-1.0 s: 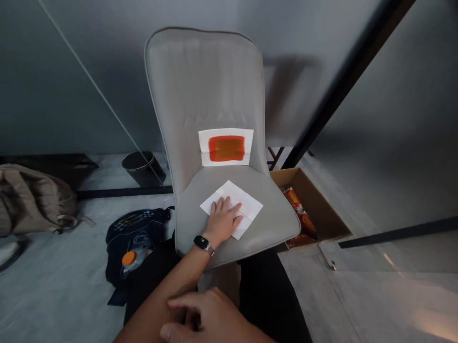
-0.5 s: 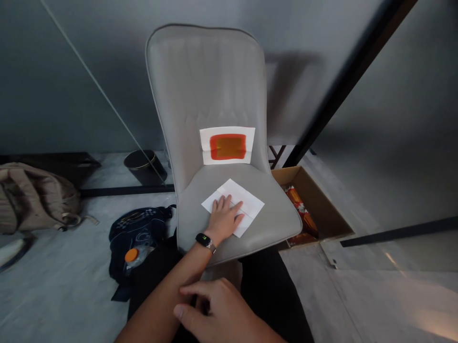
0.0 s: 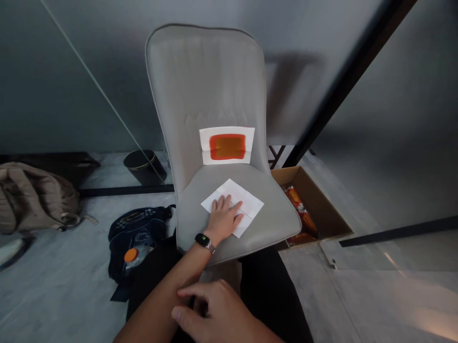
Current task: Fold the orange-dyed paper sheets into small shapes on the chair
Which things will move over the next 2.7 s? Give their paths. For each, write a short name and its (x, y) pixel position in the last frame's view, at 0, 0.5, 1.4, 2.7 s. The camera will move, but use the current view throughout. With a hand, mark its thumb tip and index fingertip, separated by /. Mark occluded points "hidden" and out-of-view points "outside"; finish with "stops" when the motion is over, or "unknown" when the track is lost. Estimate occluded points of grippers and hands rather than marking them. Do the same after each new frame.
left hand: (242, 215)/(241, 202) (241, 215)/(241, 202) (232, 213)/(236, 204) (237, 219)/(225, 202)
right hand: (173, 316)/(173, 294) (171, 321)/(174, 290) (250, 220)/(249, 228) (247, 242)/(246, 222)

